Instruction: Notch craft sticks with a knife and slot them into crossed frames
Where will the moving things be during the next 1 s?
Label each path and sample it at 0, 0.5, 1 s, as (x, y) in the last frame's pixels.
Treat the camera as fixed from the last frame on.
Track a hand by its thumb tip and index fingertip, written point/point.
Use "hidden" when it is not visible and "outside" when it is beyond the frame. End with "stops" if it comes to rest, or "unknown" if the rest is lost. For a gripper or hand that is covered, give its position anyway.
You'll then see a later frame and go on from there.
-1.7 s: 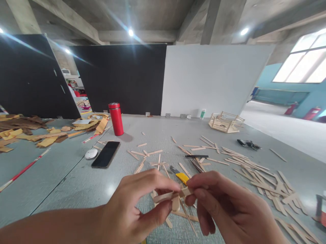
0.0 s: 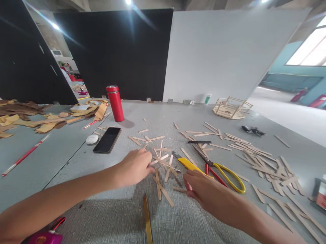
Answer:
notched craft stick: (158, 187) (158, 187) (166, 189)
left hand: (155, 170)/(151, 166) (162, 179)/(162, 172) (158, 163)/(156, 156)

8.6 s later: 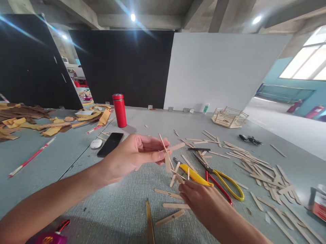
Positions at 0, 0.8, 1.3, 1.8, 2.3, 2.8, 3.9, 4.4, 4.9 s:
three-stick crossed frame: (167, 151) (167, 149) (164, 147) (165, 148) (166, 148) (170, 149) (181, 169) (181, 165) (180, 173)
short notched craft stick: hidden hidden hidden hidden (180, 152) (181, 173) (191, 184) (181, 180) (191, 185)
left hand: (170, 157)/(173, 150) (169, 154)/(172, 149) (167, 150)/(171, 146) (167, 152)/(171, 148) (169, 150)/(172, 147) (174, 172)/(181, 144) (182, 191)/(188, 163) (183, 193)/(186, 158) (182, 196)/(188, 168)
right hand: (185, 192)/(184, 203) (168, 179)/(166, 181) unknown

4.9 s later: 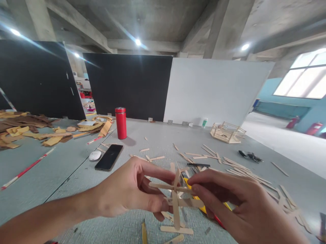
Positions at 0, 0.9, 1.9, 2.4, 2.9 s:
three-stick crossed frame: (175, 189) (182, 176) (182, 177) (182, 180) (182, 180)
short notched craft stick: (184, 203) (179, 186) (182, 190) (186, 198) (187, 198)
left hand: (175, 214)/(183, 184) (174, 197)/(169, 165) (177, 201)/(178, 184) (175, 211)/(184, 187) (174, 210)/(188, 186)

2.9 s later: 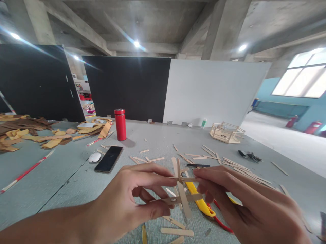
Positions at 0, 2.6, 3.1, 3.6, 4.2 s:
three-stick crossed frame: (180, 180) (188, 195) (186, 197) (189, 194) (180, 170)
short notched craft stick: (184, 199) (197, 202) (193, 210) (174, 195) (166, 180)
left hand: (172, 211)/(185, 187) (173, 221)/(194, 193) (173, 217)/(195, 186) (166, 203)/(178, 169) (153, 183)/(166, 167)

